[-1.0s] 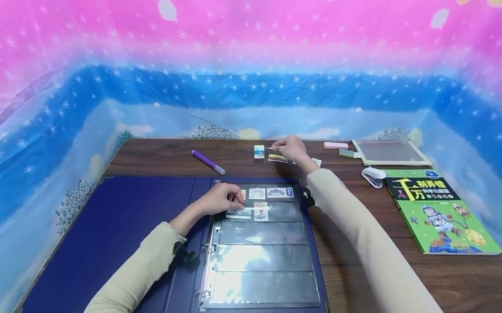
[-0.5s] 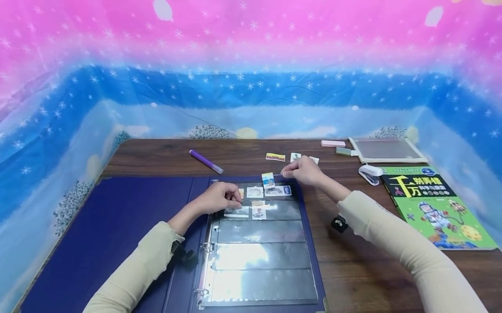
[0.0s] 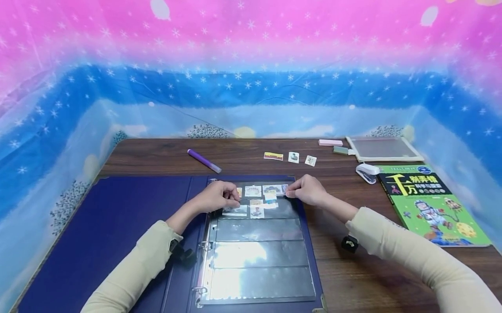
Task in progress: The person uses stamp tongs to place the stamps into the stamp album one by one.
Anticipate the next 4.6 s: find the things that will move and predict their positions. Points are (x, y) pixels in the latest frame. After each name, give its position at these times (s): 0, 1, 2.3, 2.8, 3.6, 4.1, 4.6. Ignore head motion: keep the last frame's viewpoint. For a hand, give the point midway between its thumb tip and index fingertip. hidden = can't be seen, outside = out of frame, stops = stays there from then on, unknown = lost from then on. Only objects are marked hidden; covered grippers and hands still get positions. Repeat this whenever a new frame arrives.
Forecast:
metal stamp tongs: (283, 195) (283, 199) (283, 200) (288, 166) (310, 155) (304, 157) (302, 155)
right hand: (280, 191) (279, 194) (278, 195) (284, 166) (303, 154) (298, 155) (298, 154)

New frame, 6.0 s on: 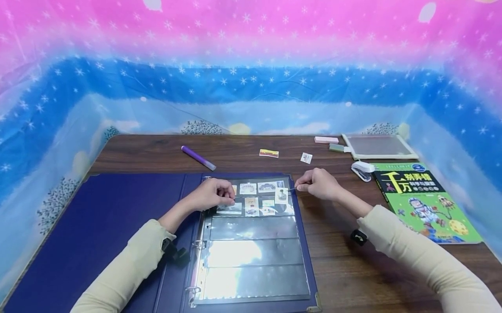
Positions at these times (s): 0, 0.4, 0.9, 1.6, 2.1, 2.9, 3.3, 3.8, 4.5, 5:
metal stamp tongs: (293, 189) (293, 193) (293, 194) (292, 195) (291, 196) (307, 172) (316, 162) (318, 159) stops
white stamp with dark portrait: (282, 196) (283, 201) (283, 204) stops
left hand: (230, 200) (230, 200) (231, 200) (231, 200) (231, 200) (232, 201) (228, 219) (223, 224) stops
right hand: (290, 186) (289, 189) (289, 190) (287, 190) (286, 191) (303, 171) (311, 160) (313, 156) stops

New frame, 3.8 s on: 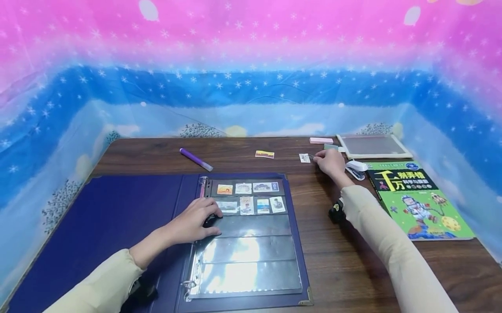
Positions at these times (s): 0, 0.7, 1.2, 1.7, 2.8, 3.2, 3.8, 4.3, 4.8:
metal stamp tongs: (313, 159) (312, 159) (311, 158) (292, 154) (237, 208) (237, 208) (234, 211) stops
white stamp with pale figure: (304, 158) (304, 159) (301, 159) (280, 157) (226, 214) (227, 214) (224, 218) (222, 222) (222, 224)
left hand: (219, 222) (219, 222) (219, 224) (219, 222) (220, 212) stops
right hand: (307, 156) (306, 157) (307, 156) (290, 156) (235, 204) (235, 204) (234, 209) stops

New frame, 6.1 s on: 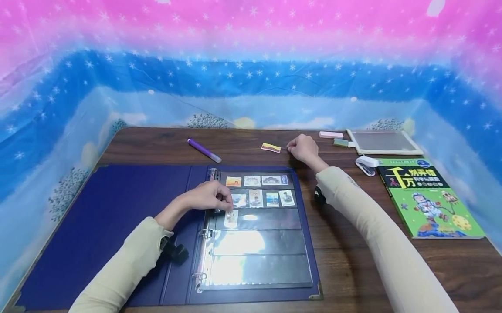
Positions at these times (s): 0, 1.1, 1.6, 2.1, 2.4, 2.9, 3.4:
metal stamp tongs: (285, 148) (271, 193) (275, 196) (271, 194) (268, 195) (269, 205) (271, 208)
wide yellow and red stamp: (271, 148) (254, 191) (260, 193) (255, 199) (254, 204) (256, 216) (256, 218)
right hand: (281, 147) (269, 190) (273, 193) (267, 190) (264, 189) (265, 198) (267, 201)

